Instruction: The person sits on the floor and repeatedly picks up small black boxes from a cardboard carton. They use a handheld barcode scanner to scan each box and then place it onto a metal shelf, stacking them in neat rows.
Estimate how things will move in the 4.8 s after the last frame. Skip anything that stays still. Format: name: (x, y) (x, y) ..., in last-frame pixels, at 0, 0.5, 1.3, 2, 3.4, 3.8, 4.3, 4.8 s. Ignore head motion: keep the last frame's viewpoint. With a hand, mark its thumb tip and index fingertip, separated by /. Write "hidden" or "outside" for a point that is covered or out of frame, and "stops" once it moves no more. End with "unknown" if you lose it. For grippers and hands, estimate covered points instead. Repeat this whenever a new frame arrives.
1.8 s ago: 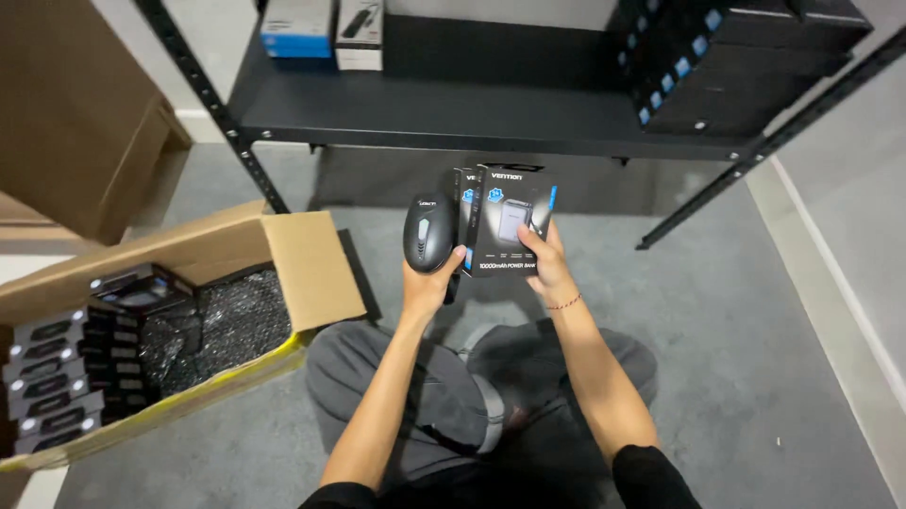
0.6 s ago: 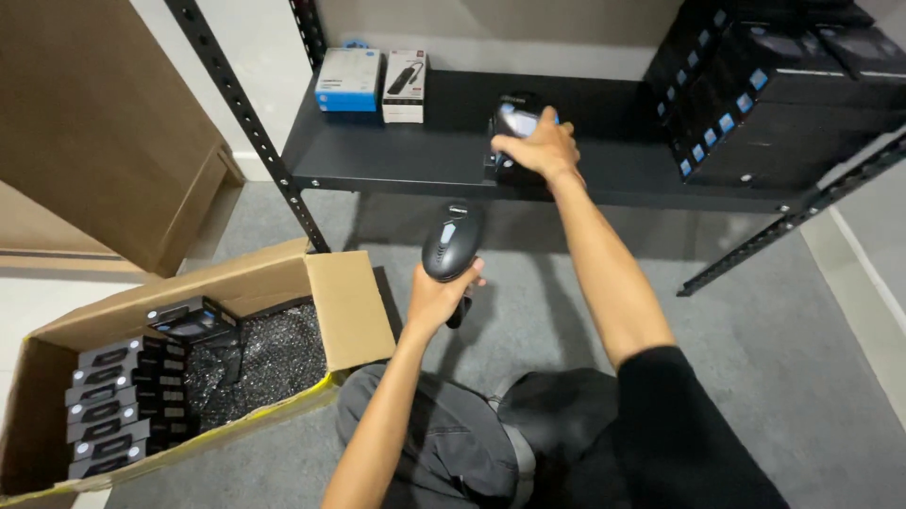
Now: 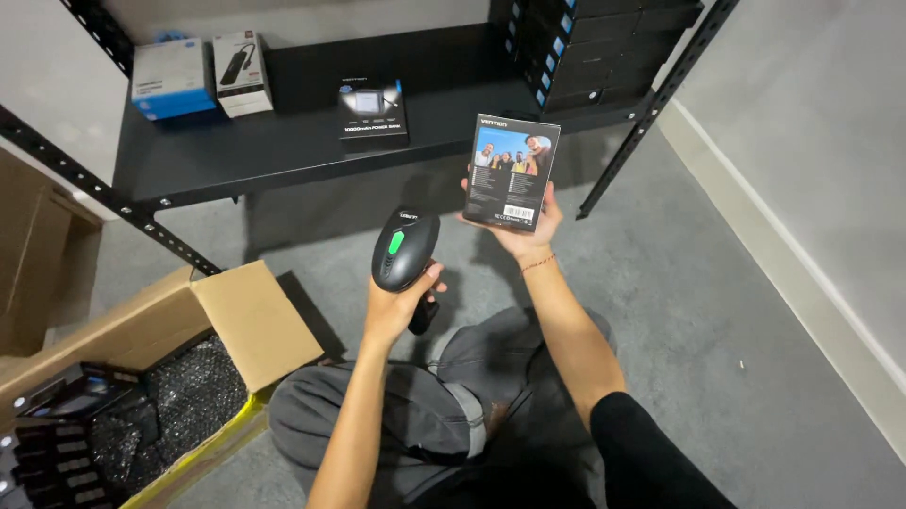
black handheld barcode scanner: (405, 249) (433, 241) (453, 261) (415, 224) (357, 236) (334, 260) (341, 259) (345, 260)
black power bank box: (510, 173) (482, 160) (481, 161) (484, 64) (476, 29) stops
black power bank box: (372, 110) (372, 110) (372, 110) (372, 110) (374, 102) (365, 122) (383, 143) (410, 194)
left hand: (442, 267)/(440, 268) (464, 262)/(454, 285) (479, 287)/(471, 299) (448, 241)/(441, 249) (391, 251)/(387, 260) (370, 271)/(369, 277) (382, 272)/(379, 279) (384, 276)/(382, 286)
right hand: (550, 179)/(505, 155) (520, 164)/(485, 143) (521, 171)/(474, 149) (470, 82)/(498, 65) (349, 127)/(388, 91) (353, 155)/(412, 94) (397, 148)/(407, 142) (428, 194)/(428, 189)

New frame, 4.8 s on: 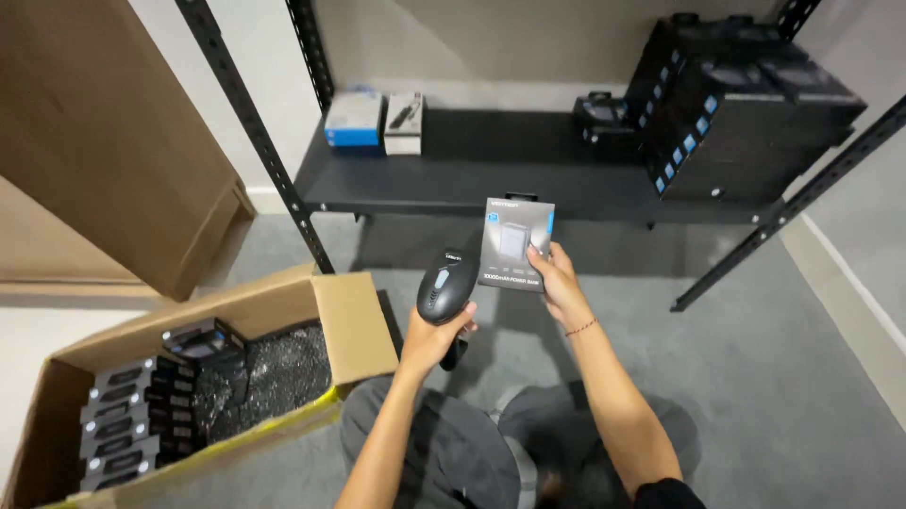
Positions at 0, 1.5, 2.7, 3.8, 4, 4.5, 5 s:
black handheld barcode scanner: (446, 286) (463, 312) (497, 351) (506, 298) (518, 316) (498, 280) (511, 258)
black power bank box: (515, 243) (522, 302) (548, 303) (558, 247) (558, 250) (543, 257) (565, 242)
left hand: (476, 308)/(471, 317) (495, 334)/(481, 324) (519, 380)/(513, 390) (526, 330)/(519, 335) (533, 349)/(526, 350) (526, 303)/(515, 294) (542, 282)/(531, 265)
right hand: (529, 247)/(529, 244) (501, 335)/(555, 276) (580, 309)/(553, 283) (593, 249)/(557, 228) (592, 251)/(553, 229) (556, 268)/(541, 259) (548, 280)/(582, 235)

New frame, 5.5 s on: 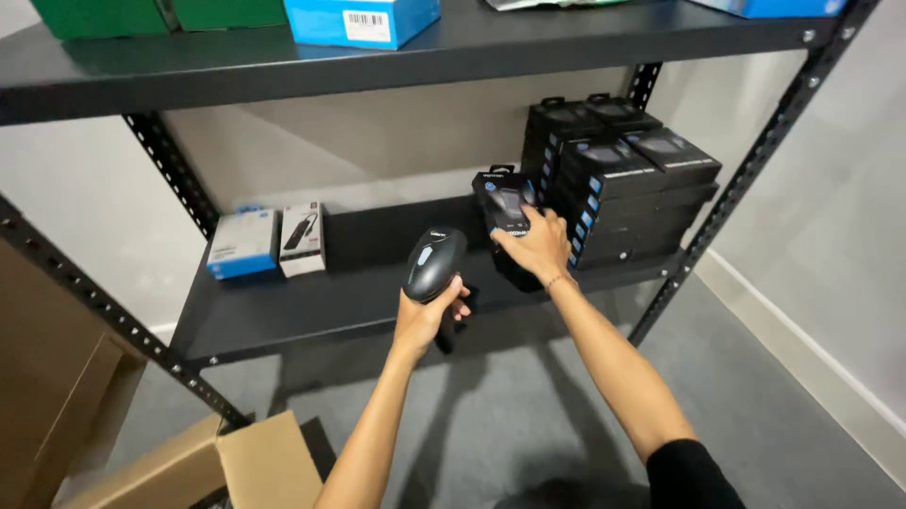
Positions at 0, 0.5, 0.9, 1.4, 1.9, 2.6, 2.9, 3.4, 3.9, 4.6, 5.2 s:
black handheld barcode scanner: (433, 264) (439, 257) (437, 264) (441, 263) (438, 263) (531, 313) (521, 301) (510, 300) (470, 302) (470, 312) (503, 234)
black power bank box: (507, 202) (504, 182) stops
black power bank box: (607, 158) (607, 158) (607, 158) (607, 158) (607, 158) (607, 158) (607, 158) (607, 160) (544, 228) (531, 239) (542, 241)
left hand: (460, 283)/(460, 278) (463, 273)/(462, 284) (460, 278)/(459, 290) (462, 279)/(459, 289) (458, 279)/(453, 290) (555, 338)/(547, 346) (548, 324)/(542, 330) (538, 322)/(528, 337) (502, 315)/(497, 327) (497, 330)/(494, 340) (528, 254)/(525, 266)
right hand: (491, 236)/(519, 208) (493, 208)/(517, 189) (488, 205)/(510, 187) (489, 204)/(508, 185) (498, 279)/(505, 268) (609, 300)/(630, 261) (595, 198)/(638, 162) (587, 188)/(634, 169) (535, 269)/(570, 234) (512, 271)/(543, 246) (550, 137)/(584, 117)

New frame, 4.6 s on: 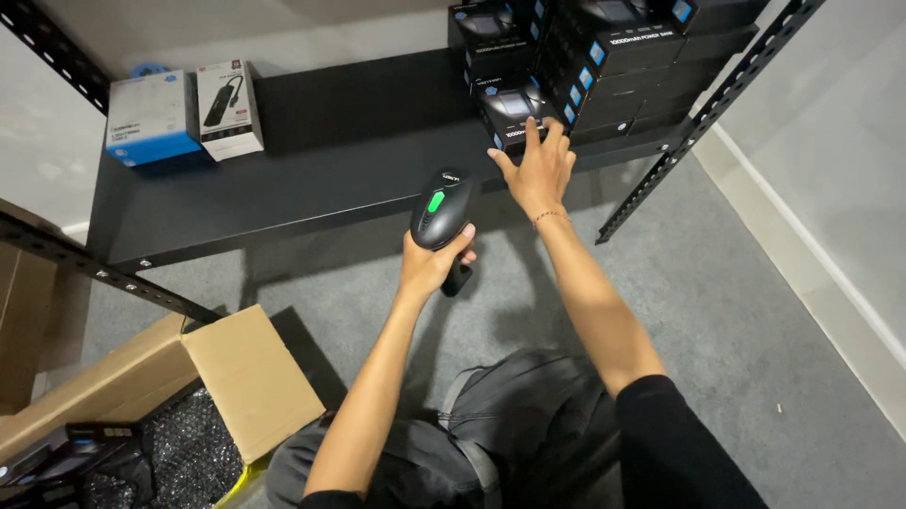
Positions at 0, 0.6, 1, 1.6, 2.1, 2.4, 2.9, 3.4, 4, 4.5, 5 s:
black handheld barcode scanner: (443, 209) (482, 109) (465, 61) (436, 91) (440, 174) (439, 173) (472, 168) (462, 149) (411, 70) (424, 73) (418, 91)
black power bank box: (517, 115) (534, 126) stops
black power bank box: outside outside outside outside (515, 101) (518, 86) (532, 93) stops
black power bank box: (715, 7) (715, 7) (715, 7) (715, 7) (715, 7) (715, 7) outside outside (479, 17) (493, 9) (494, 6)
left hand: (475, 229)/(472, 240) (514, 137)/(509, 152) (499, 83)/(495, 103) (470, 114)/(467, 127) (470, 198)/(464, 208) (473, 194)/(470, 207) (502, 191)/(490, 208) (492, 176)/(485, 189) (450, 92)/(448, 106) (456, 94)/(450, 112) (453, 109)/(450, 128)
right hand: (493, 155)/(531, 123) outside outside outside (494, 147)/(534, 115) (494, 130)/(532, 98) outside (678, 3)/outside (470, 48)/(505, 20) (473, 48)/(511, 21) outside

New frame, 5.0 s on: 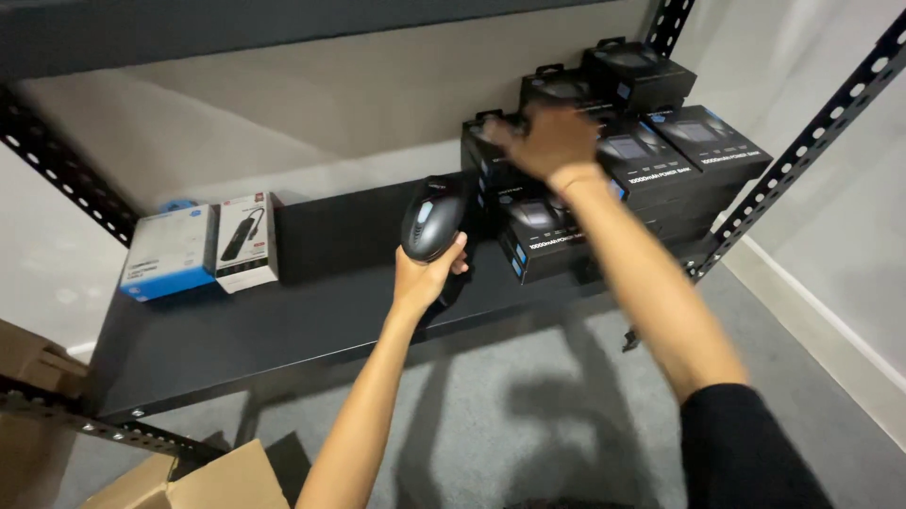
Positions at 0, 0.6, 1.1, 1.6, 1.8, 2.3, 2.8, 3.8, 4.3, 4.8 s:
black handheld barcode scanner: (432, 221) (488, 194) (462, 279) (452, 331) (444, 350) outside outside outside (384, 455) (415, 458)
black power bank box: (637, 69) (642, 64) (622, 137) (548, 207) (546, 209) (546, 209) (546, 209) (546, 209) (546, 209) hidden
black power bank box: hidden hidden hidden outside outside outside outside outside (496, 409) (484, 434)
left hand: (466, 236)/(463, 253) (522, 216)/(514, 232) (499, 303)/(495, 320) (490, 358)/(483, 376) (481, 382)/(473, 394) outside outside outside (432, 471)/(426, 460) (459, 477)/(450, 464)
right hand: (486, 127)/(527, 122) (625, 93)/(675, 78) (596, 177)/(652, 134) (523, 242)/(564, 223) (514, 243)/(562, 215) (341, 406)/(352, 391) outside outside/(213, 503) (515, 394)/(523, 371) (432, 486)/(494, 376)

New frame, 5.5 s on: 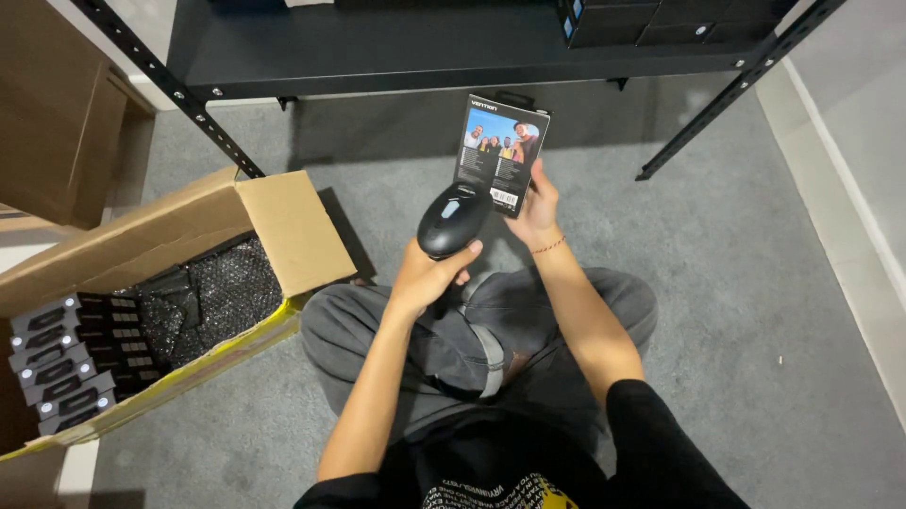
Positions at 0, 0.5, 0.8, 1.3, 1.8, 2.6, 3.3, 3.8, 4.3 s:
black handheld barcode scanner: (453, 221) (464, 216) (465, 220) (472, 183) (489, 71) (486, 30) outside outside (340, 59)
black power bank box: (500, 154) (508, 141) (512, 140) (514, 162) outside outside outside outside hidden
left hand: (480, 245)/(471, 260) (485, 242)/(474, 258) (488, 246)/(479, 259) (509, 200)/(485, 180) (530, 100)/(520, 110) (517, 60)/(509, 75) outside outside/(516, 1) (382, 80)/(377, 99)
right hand: (536, 151)/(504, 134) (547, 141)/(516, 121) (549, 138)/(519, 119) (535, 200)/(509, 182) (575, 22)/outside outside outside outside outside

